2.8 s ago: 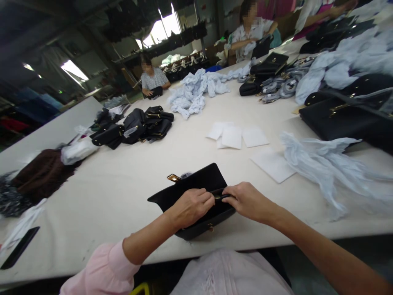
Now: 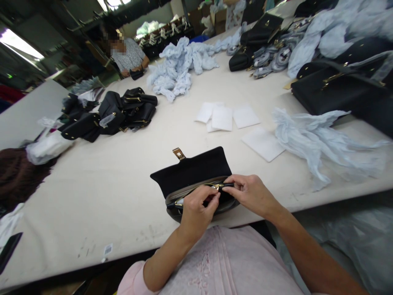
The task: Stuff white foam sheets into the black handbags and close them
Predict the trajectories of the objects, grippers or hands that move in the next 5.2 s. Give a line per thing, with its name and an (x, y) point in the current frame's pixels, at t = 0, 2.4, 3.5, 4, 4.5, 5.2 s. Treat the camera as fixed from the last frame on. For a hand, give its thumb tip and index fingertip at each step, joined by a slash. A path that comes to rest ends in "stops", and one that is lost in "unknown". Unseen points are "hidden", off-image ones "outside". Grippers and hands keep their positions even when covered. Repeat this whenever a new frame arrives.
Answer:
black handbag with gold clasp: (140, 116) (140, 116) (165, 149) (176, 176) (189, 185) (209, 193)

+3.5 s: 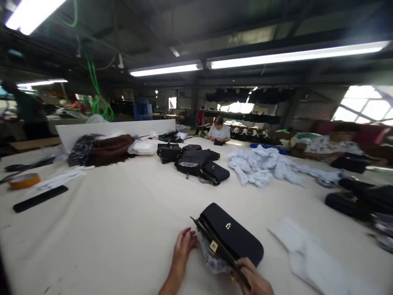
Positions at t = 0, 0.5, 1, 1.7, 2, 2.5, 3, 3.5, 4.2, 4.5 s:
black handbag with gold clasp: (228, 239) outside outside outside outside outside outside outside outside outside
left hand: (189, 234)/(192, 231) outside outside outside outside outside outside outside outside outside
right hand: (231, 261)/(228, 268) outside outside outside outside outside unknown

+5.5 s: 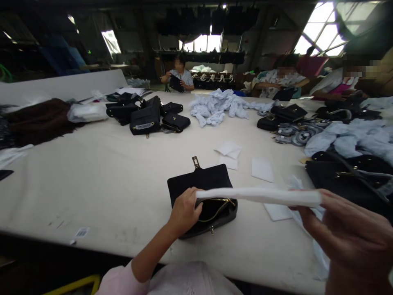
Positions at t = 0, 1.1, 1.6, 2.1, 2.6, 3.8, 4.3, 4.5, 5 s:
white foam sheet: (258, 196) (218, 198) (217, 201) (221, 205) (224, 212) (225, 196) (211, 206) (203, 212) (201, 209)
left hand: (199, 202)/(206, 195) (196, 203)/(203, 198) (196, 202)/(204, 198) (198, 202)/(204, 197) (195, 203)/(202, 198) (197, 202)/(203, 198) (190, 208)/(197, 199) (192, 209)/(197, 203) (188, 208)/(193, 206)
right hand: (293, 203)/(297, 192) (241, 188)/(232, 184) (240, 191)/(231, 186) (224, 209)/(221, 203) (225, 214)/(214, 214) (220, 200)/(221, 196) unknown

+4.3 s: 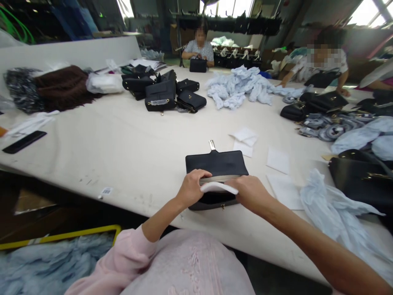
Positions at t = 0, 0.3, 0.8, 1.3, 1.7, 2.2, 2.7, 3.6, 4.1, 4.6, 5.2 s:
white foam sheet: (225, 186) (217, 190) (214, 188) (213, 196) (213, 203) (208, 192) hidden hidden (227, 192) stops
left hand: (205, 185)/(212, 178) (207, 185)/(213, 181) (203, 184)/(208, 183) (203, 183)/(206, 186) (206, 186)/(209, 189) (207, 184)/(208, 187) (207, 186)/(211, 190) (217, 196)/(221, 197) (219, 190)/(222, 195) (217, 195)/(222, 196) (219, 193)/(223, 194)

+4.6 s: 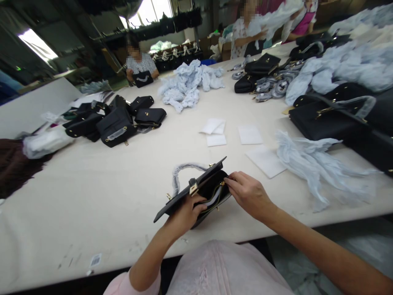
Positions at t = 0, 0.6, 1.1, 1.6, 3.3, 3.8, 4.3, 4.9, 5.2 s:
black handbag with gold clasp: (198, 195) (191, 188) (195, 190) (196, 195) (232, 88) hidden hidden (235, 76) (235, 76)
black handbag with gold clasp: (150, 118) (150, 118) (150, 118) (150, 118) (150, 118) (150, 118) (146, 116) (192, 182) (185, 192)
white foam sheet: (213, 197) (211, 197) (201, 203) (190, 210) hidden hidden hidden hidden hidden
left hand: (204, 204)/(209, 201) (204, 202)/(207, 201) (217, 194)/(218, 182) (224, 187)/(226, 190) unknown
right hand: (230, 183)/(224, 183) (224, 184)/(221, 180) (223, 182)/(211, 179) (230, 191)/(223, 185) (244, 67)/(246, 71) (200, 109)/(197, 109) (146, 127)/(149, 129) (168, 199)/(177, 210) (166, 239)/(163, 240)

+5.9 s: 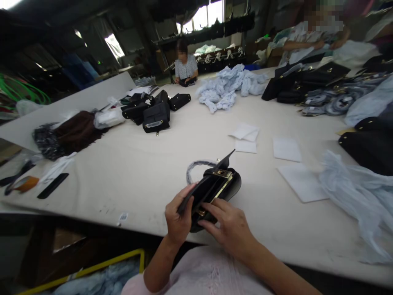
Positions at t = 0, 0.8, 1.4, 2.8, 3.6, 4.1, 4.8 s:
black handbag with gold clasp: (212, 195) (222, 200) (212, 201) (212, 196) (214, 199) (212, 198) (209, 199)
white foam sheet: (303, 182) (303, 182) (303, 182) (303, 182) (296, 182) (234, 196) (219, 205)
left hand: (191, 197)/(193, 186) (198, 207)/(204, 197) (184, 192)/(185, 193) (212, 192)/(217, 189) (218, 197)/(218, 196) (213, 199)/(218, 198) (203, 200)/(210, 197)
right hand: (203, 220)/(201, 207) (219, 211)/(212, 204) (224, 203)/(214, 201) (235, 202)/(230, 209) (293, 178)/(305, 173) (245, 193)/(237, 191) (235, 195)/(227, 203)

